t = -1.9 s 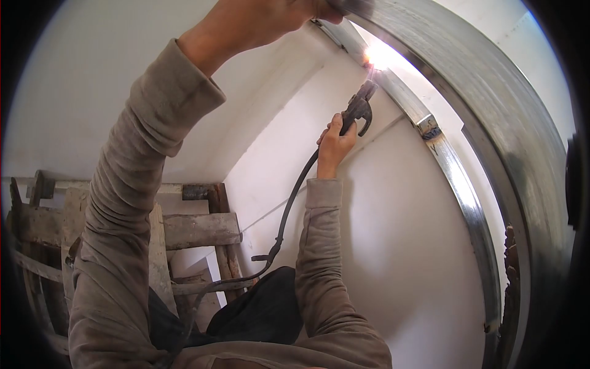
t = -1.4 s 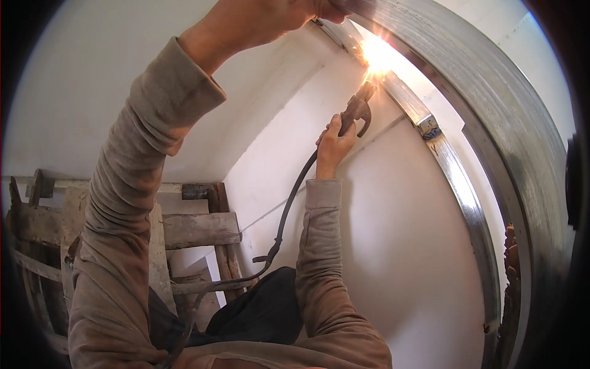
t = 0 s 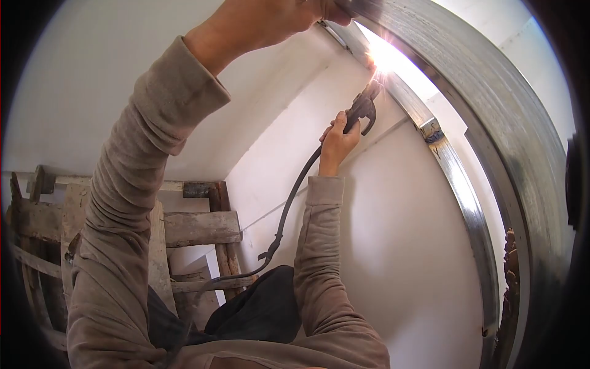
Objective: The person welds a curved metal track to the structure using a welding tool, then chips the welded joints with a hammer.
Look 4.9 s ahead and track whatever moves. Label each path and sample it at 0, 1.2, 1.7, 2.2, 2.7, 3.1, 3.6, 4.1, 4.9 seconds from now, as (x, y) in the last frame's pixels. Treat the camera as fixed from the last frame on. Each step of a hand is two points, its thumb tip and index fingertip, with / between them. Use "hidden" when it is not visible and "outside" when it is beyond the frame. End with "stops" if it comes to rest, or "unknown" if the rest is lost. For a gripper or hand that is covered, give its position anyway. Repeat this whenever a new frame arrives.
black welding electrode holder with rod and cable: (362, 105) hidden hidden (273, 105) (294, 84) (289, 83) (300, 81) (319, 83) (307, 97)

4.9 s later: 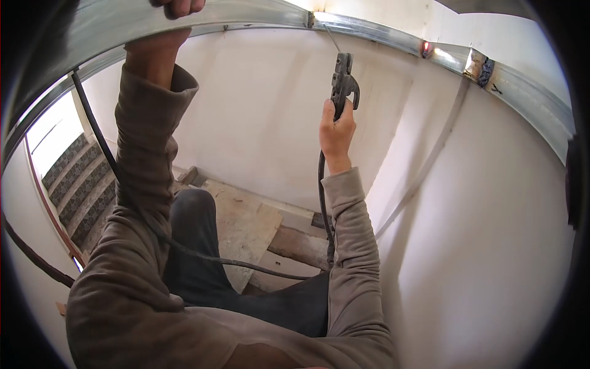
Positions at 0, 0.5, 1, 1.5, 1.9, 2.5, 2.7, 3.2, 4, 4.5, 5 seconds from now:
black welding electrode holder with rod and cable: (341, 87) (331, 82) (329, 81) (328, 79) (331, 83) (329, 80) stops
left hand: (109, 4)/(161, 2) outside outside/(158, 0) outside outside/(155, 1) outside/(154, 2) outside/(157, 0) outside outside/(147, 3) outside outside
right hand: (329, 100)/(333, 100) (320, 95)/(322, 97) (318, 95)/(321, 95) (317, 94)/(320, 97) (318, 95)/(316, 98) (316, 96)/(321, 94) (316, 95)/(321, 93) (316, 94)/(319, 92) (316, 97)/(318, 97) stops

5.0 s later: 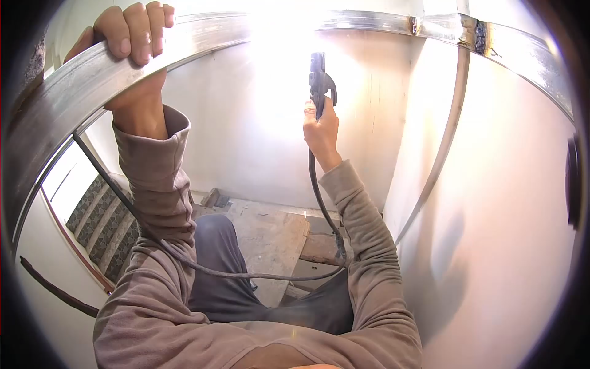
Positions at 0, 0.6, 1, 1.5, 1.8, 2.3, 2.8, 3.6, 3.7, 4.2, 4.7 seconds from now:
black welding electrode holder with rod and cable: (319, 84) (320, 85) (328, 62) (323, 77) (320, 76) (318, 77) (317, 78) (316, 74) stops
left hand: (62, 73)/(112, 60) (89, 75)/(124, 89) (83, 41)/(116, 61) (84, 45)/(119, 67) (87, 42)/(119, 65) (88, 39)/(113, 66) (88, 40)/(111, 65) (88, 41)/(115, 67) (89, 40)/(115, 66) (92, 38)/(114, 66) (86, 42)/(115, 67)
right hand: (309, 102)/(311, 102) (312, 99)/(313, 103) (321, 83)/(326, 81) (318, 96)/(324, 91) (315, 96)/(321, 91) (312, 94)/(316, 92) (311, 97)/(316, 94) (310, 92)/(313, 90) stops

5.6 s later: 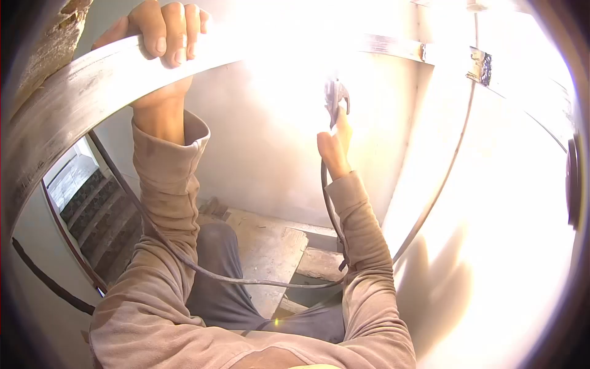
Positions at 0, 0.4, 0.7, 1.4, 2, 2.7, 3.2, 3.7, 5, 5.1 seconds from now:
left hand: (127, 21)/(146, 55) (127, 20)/(150, 54) (127, 19)/(154, 53) (132, 17)/(153, 50) (131, 16)/(151, 51) (120, 19)/(155, 49) (127, 17)/(155, 52) (117, 25)/(151, 54) (100, 46)/(156, 56) (102, 42)/(157, 55)
right hand: (326, 111)/(330, 101) (326, 108)/(328, 106) (325, 107)/(328, 102) (324, 106)/(325, 105) (326, 105)/(326, 106) (323, 100)/(322, 102) stops

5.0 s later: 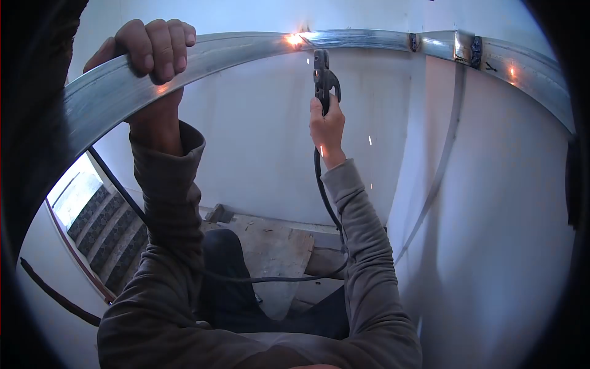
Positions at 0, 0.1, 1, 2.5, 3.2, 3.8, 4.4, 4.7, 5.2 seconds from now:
black welding electrode holder with rod and cable: (323, 81) (321, 80) (317, 80) (350, 74) (321, 74) stops
left hand: (89, 70)/(142, 74) (91, 66)/(143, 73) (102, 48)/(136, 75) (91, 62)/(138, 69) (107, 44)/(140, 71) (109, 46)/(141, 74) (106, 48)/(144, 74) (106, 43)/(142, 72) (99, 49)/(143, 70)
right hand: (316, 99)/(315, 101) (316, 98)/(316, 101) (312, 97)/(312, 98) (337, 90)/(340, 101) (316, 98)/(317, 93) (310, 92)/(313, 98) stops

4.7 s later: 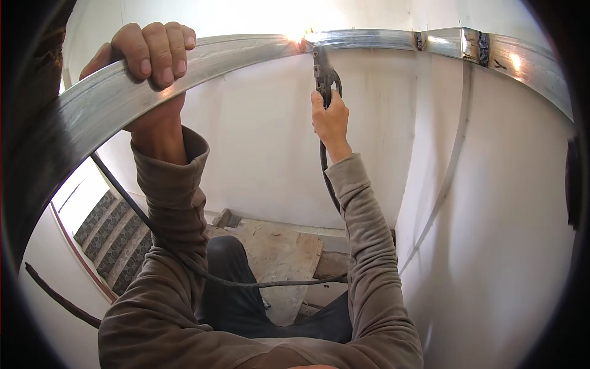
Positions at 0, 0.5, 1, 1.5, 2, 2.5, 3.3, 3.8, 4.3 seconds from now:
black welding electrode holder with rod and cable: (323, 76) (323, 77) (323, 75) (324, 77) (335, 77) (325, 78) (322, 77) (321, 75) (317, 73)
left hand: (98, 53)/(137, 82) (91, 60)/(138, 81) (92, 53)/(136, 77) (88, 59)/(133, 78) (85, 61)/(121, 86) (80, 80)/(138, 79) unknown

